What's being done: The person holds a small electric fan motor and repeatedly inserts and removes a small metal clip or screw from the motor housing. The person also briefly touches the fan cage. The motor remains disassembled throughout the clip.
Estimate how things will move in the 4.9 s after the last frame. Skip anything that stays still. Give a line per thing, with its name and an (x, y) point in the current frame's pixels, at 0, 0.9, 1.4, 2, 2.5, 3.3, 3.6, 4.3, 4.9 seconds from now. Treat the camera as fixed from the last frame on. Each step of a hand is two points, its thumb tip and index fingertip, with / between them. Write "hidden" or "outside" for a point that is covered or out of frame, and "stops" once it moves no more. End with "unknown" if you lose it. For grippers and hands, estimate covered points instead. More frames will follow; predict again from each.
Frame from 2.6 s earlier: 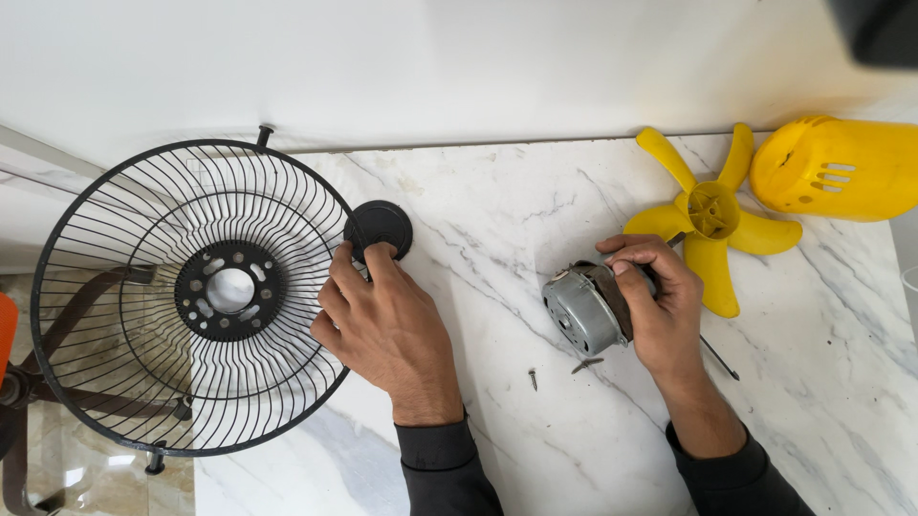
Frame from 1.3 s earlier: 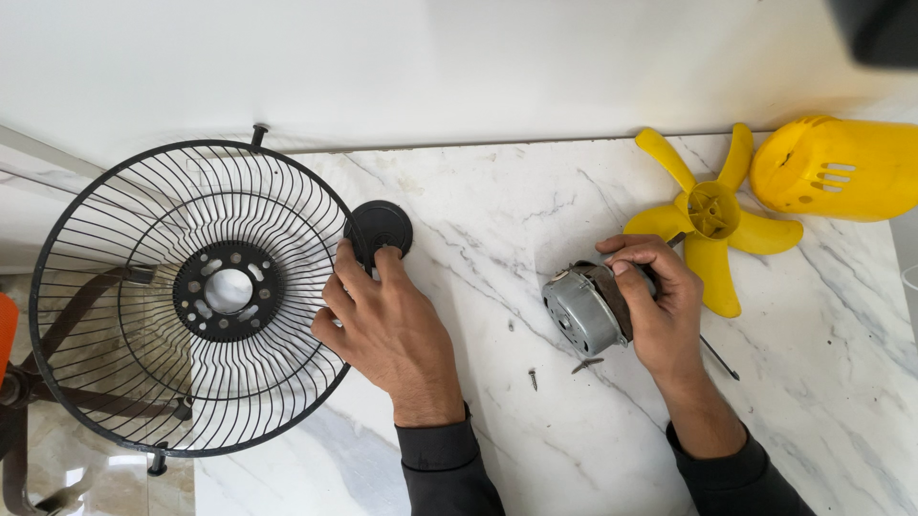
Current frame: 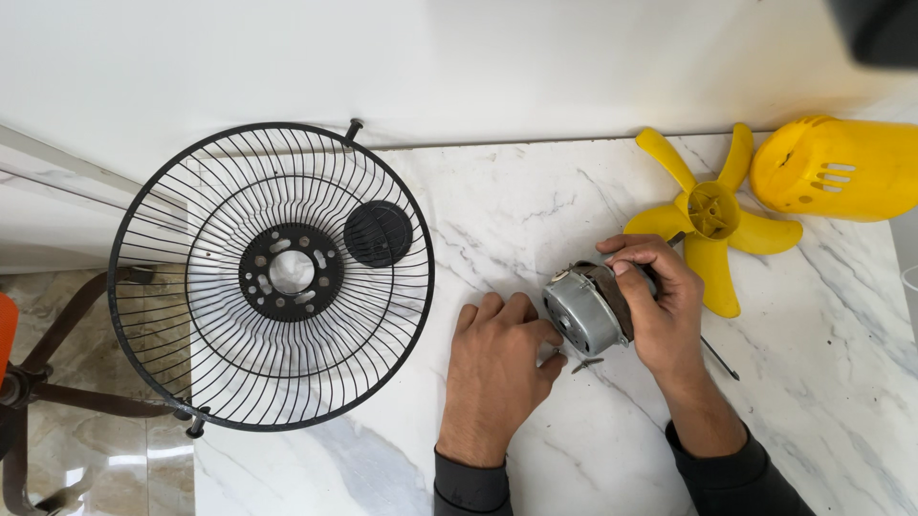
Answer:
small metal nut: hidden hidden (554, 289) (553, 277) (554, 273) (560, 263) stops
left hand: (558, 362)/(551, 348) (523, 321)/(524, 313) (551, 294)/(546, 284) (545, 282)/(533, 273) (551, 278)/(542, 276) (557, 267)/(536, 242) (555, 270)/(541, 244) (554, 271)/(543, 250) (557, 272)/(544, 254)
right hand: (621, 264)/(618, 268) (601, 285)/(604, 263) (597, 283)/(598, 262) (555, 327)/(587, 260) (554, 321)/(587, 258) (555, 307)/(594, 256) stops

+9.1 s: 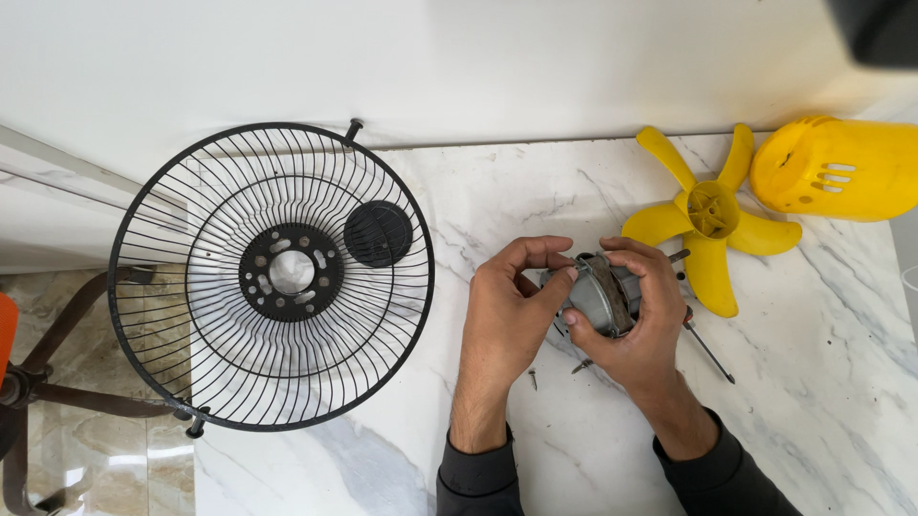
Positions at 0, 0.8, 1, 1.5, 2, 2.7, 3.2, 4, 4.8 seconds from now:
left hand: (570, 277)/(568, 247) (573, 277)/(579, 252) (574, 271)/(568, 235) (574, 270)/(569, 245) (576, 276)/(578, 260) (578, 275)/(571, 253) (577, 269)/(566, 256) (578, 268)/(564, 270) (581, 269)/(569, 268)

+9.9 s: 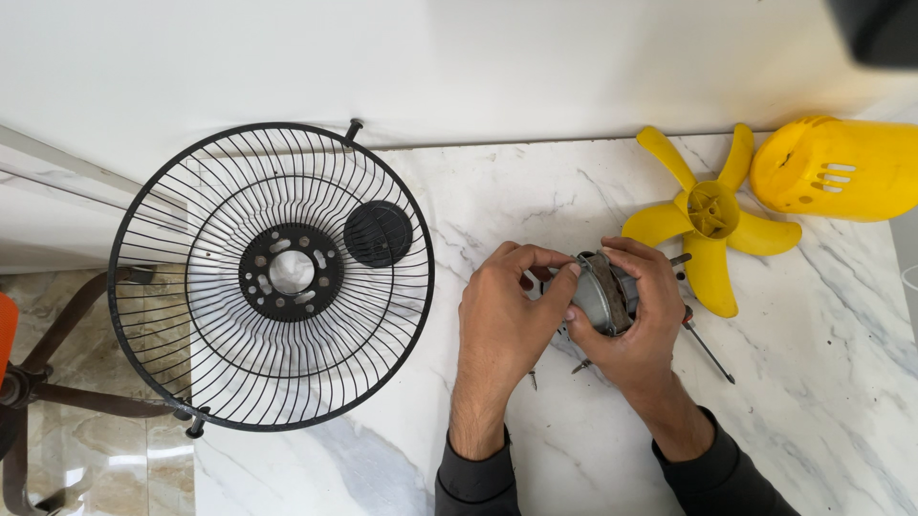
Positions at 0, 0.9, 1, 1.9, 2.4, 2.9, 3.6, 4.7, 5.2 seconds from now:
small metal nut: (577, 264) (577, 260) (577, 260) (578, 259) (580, 261) hidden hidden (528, 199) (593, 152)
left hand: (575, 274)/(568, 269) (579, 269)/(567, 269) (580, 270)/(567, 270) (578, 268)/(565, 261) (582, 267)/(569, 269) (580, 273)/(565, 261) (582, 275)/(571, 261) (578, 273)/(572, 273) (541, 235)/(533, 238)

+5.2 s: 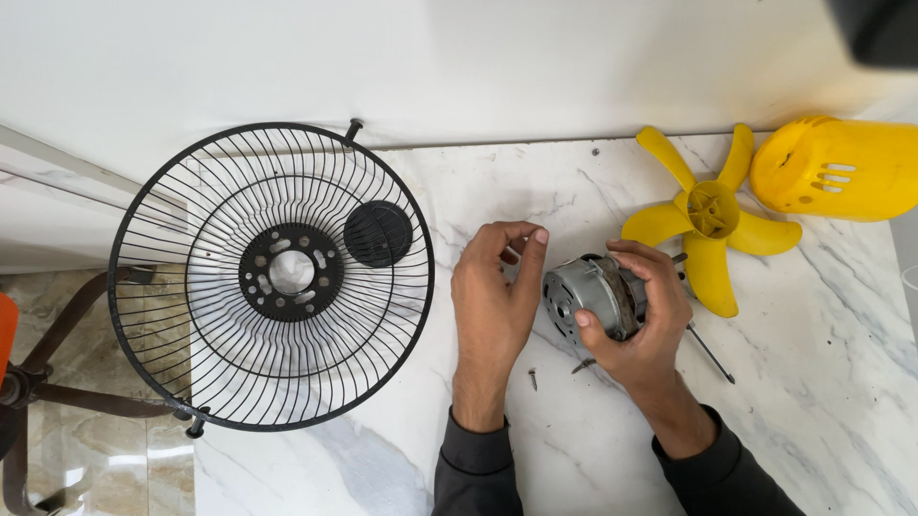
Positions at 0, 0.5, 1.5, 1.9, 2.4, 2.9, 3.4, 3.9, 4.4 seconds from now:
small metal nut: (595, 152) (596, 150) (555, 210) (537, 237) (607, 277) (586, 276) stops
left hand: (543, 235)/(535, 237) (592, 191)/(590, 148) (570, 196)/(571, 201) (533, 239)/(526, 237) (605, 284)/(601, 275) (584, 283)/(580, 271) (593, 288)/(590, 274) stops
right hand: (573, 305)/(617, 257) (590, 312)/(629, 265) (597, 306)/(632, 263) (596, 303)/(630, 261) (590, 309)/(624, 263) (580, 313)/(619, 262) stops

